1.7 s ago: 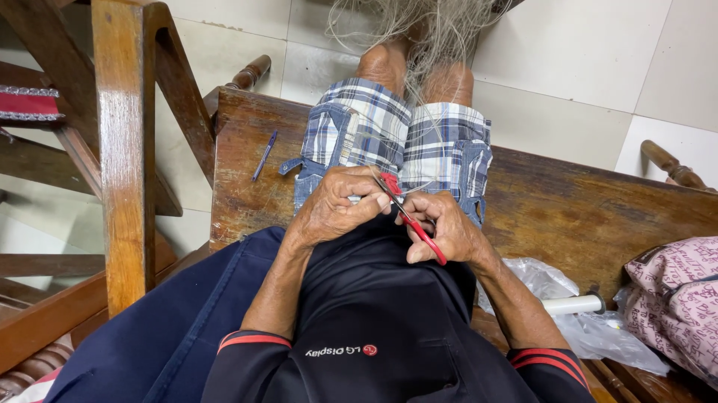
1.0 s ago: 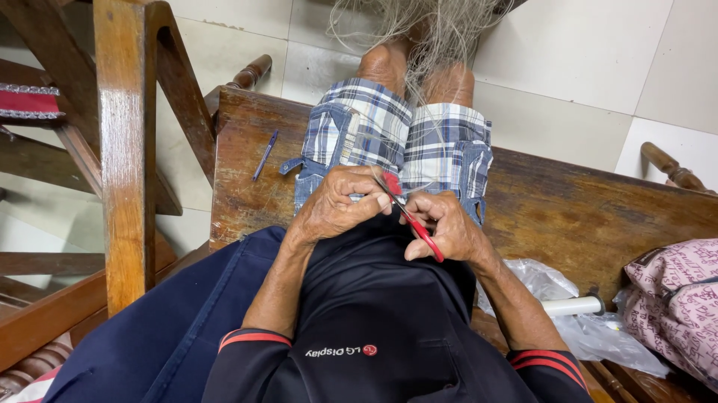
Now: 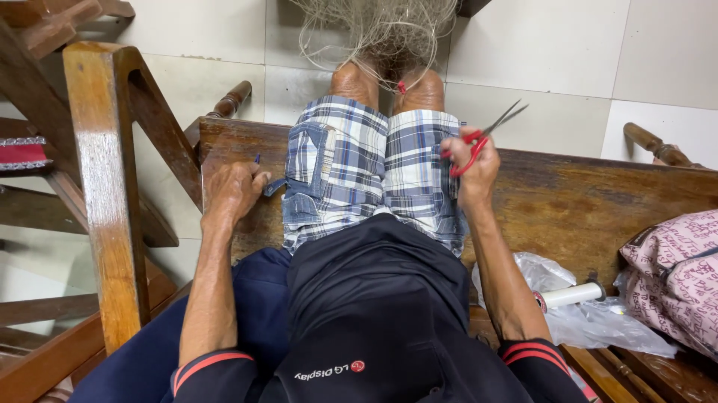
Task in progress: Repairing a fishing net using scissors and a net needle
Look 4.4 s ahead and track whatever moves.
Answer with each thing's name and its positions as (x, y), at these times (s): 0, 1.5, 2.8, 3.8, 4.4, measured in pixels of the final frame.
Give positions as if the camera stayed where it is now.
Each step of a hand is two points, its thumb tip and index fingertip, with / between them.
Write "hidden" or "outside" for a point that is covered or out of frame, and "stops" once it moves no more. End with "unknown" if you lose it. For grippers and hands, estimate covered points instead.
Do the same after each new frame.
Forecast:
red-handled scissors: (480, 138) (457, 129) (451, 151) (456, 178) (436, 159)
nylon line with red tag: (401, 86) (394, 127) (385, 162) (379, 174) (378, 174)
left hand: (268, 177)/(263, 181) (357, 108)/(366, 106) (373, 154)/(381, 146) (373, 172)/(376, 165) (370, 168)/(369, 169)
right hand: (449, 136)/(460, 127) (424, 130)/(444, 113) (409, 163)/(427, 139) (409, 168)/(450, 145) (400, 164)/(422, 145)

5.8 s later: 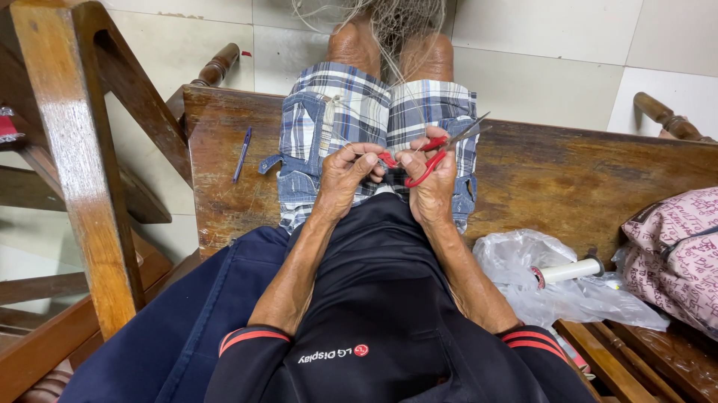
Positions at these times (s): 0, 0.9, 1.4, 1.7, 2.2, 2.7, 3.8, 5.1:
red-handled scissors: (442, 148) (439, 145) (447, 144) (459, 140) (484, 155) (481, 150) (477, 151) (369, 181)
nylon line with red tag: (387, 159) (355, 166) (291, 198) (213, 251) (200, 226) (143, 244) (182, 239) hidden
left hand: (375, 154)/(379, 147) (340, 142)/(349, 150) (249, 172)/(274, 178) (153, 238)/(178, 231) (136, 216)/(169, 206) (61, 247)/(100, 232) (114, 225)/(152, 222) (369, 161)/(369, 170)
right hand: (403, 153)/(431, 130) (397, 154)/(424, 124) (412, 149)/(420, 129) (425, 146)/(438, 133) (465, 158)/(480, 166) (464, 158)/(485, 155) (461, 161)/(482, 168) (367, 191)/(382, 200)

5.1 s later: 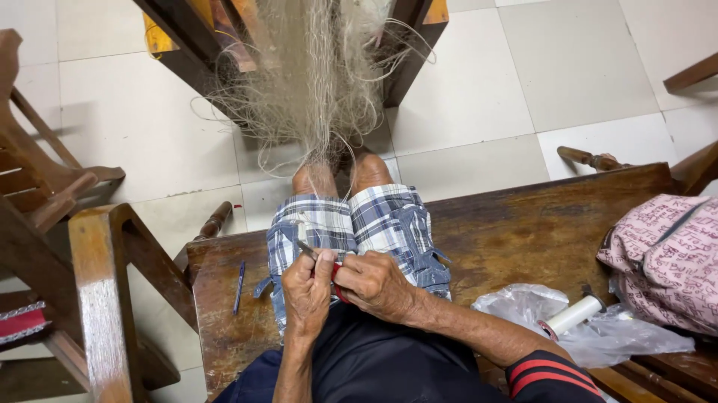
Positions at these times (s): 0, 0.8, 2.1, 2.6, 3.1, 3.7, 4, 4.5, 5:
red-handled scissors: (329, 269) (342, 268) (444, 244) (438, 251) stops
nylon line with red tag: hidden hidden (155, 311) (200, 323) (113, 342) (201, 251) (207, 251) (209, 242) (252, 232)
left hand: (327, 254)/(331, 262) (359, 269)/(359, 262) (110, 299)/(115, 282) (166, 307)/(163, 281) (62, 335)/(64, 312) (168, 239)/(172, 228) (180, 237)/(183, 228) (183, 228)/(186, 220) (277, 232)/(271, 221)
right hand: (335, 279)/(347, 283) (346, 289)/(342, 263) (437, 240)/(453, 238) (360, 268)/(333, 261) (391, 157)/(376, 158) (468, 179)/(462, 173) (465, 183)/(457, 182) (444, 185)/(451, 179) (403, 188)/(407, 187)

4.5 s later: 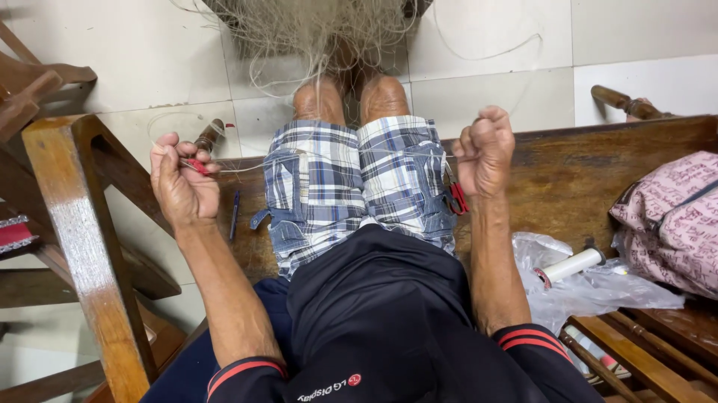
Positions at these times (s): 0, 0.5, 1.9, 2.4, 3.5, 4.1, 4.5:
nylon line with red tag: (199, 167) (249, 158) (207, 169) (217, 159) (268, 117) (224, 119) (227, 105)
left hand: (168, 147)/(170, 137) (278, 160)/(270, 147) (166, 123)/(182, 135) (181, 126)/(185, 126) (341, 120)/(393, 106) (271, 137)/(286, 138) (307, 139)/(317, 137)
right hand: (478, 118)/(487, 112) (429, 119)/(433, 117) (455, 118)/(453, 124) (449, 123)/(445, 122) (460, 143)/(452, 135) (432, 131)/(428, 123) (410, 134)/(407, 123)

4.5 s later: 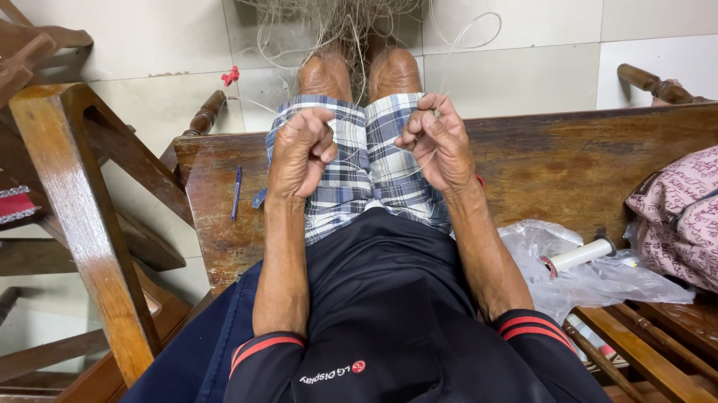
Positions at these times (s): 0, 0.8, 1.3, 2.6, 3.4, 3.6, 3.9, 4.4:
nylon line with red tag: (230, 76) (208, 89) (210, 93) (199, 91) (219, 92) (196, 94) (193, 102) (120, 125)
left hand: (315, 117)/(326, 115) (268, 120)/(278, 122) (269, 118)/(279, 118) (262, 117)/(270, 115) (288, 117)/(298, 115) (281, 122)/(290, 118) (269, 130)/(277, 124) (202, 145)/(211, 138)
right hand: (426, 115)/(423, 103) (441, 104)/(434, 97) (447, 96)/(436, 88) (420, 82)/(414, 78) (464, 96)/(463, 88) (456, 107)/(460, 97) (459, 191)/(466, 168) (457, 185)/(461, 181)

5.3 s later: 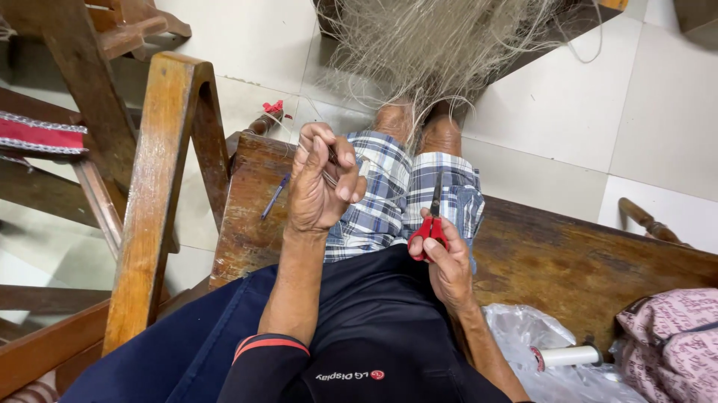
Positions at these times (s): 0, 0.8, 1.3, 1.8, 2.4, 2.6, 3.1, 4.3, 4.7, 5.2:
red-handled scissors: (433, 218) (428, 224) (440, 220) (421, 190) (418, 182) (417, 181) (420, 179) (405, 200) (404, 193) (402, 194)
left hand: (318, 140)/(325, 138) (323, 142)/(330, 139) (318, 138)/(326, 137) (320, 143)/(328, 141) (325, 146)/(331, 145) (325, 145)/(331, 144) (325, 146)/(331, 145) (339, 153)/(348, 153) stops
right hand: (428, 242)/(427, 212) (438, 246)/(421, 210) (453, 273)/(425, 229) (451, 230)/(424, 206) (440, 218)/(423, 199) (435, 214)/(422, 197) (433, 214)/(426, 195) (442, 224)/(401, 225) (442, 219)/(398, 219) (437, 216)/(398, 219)

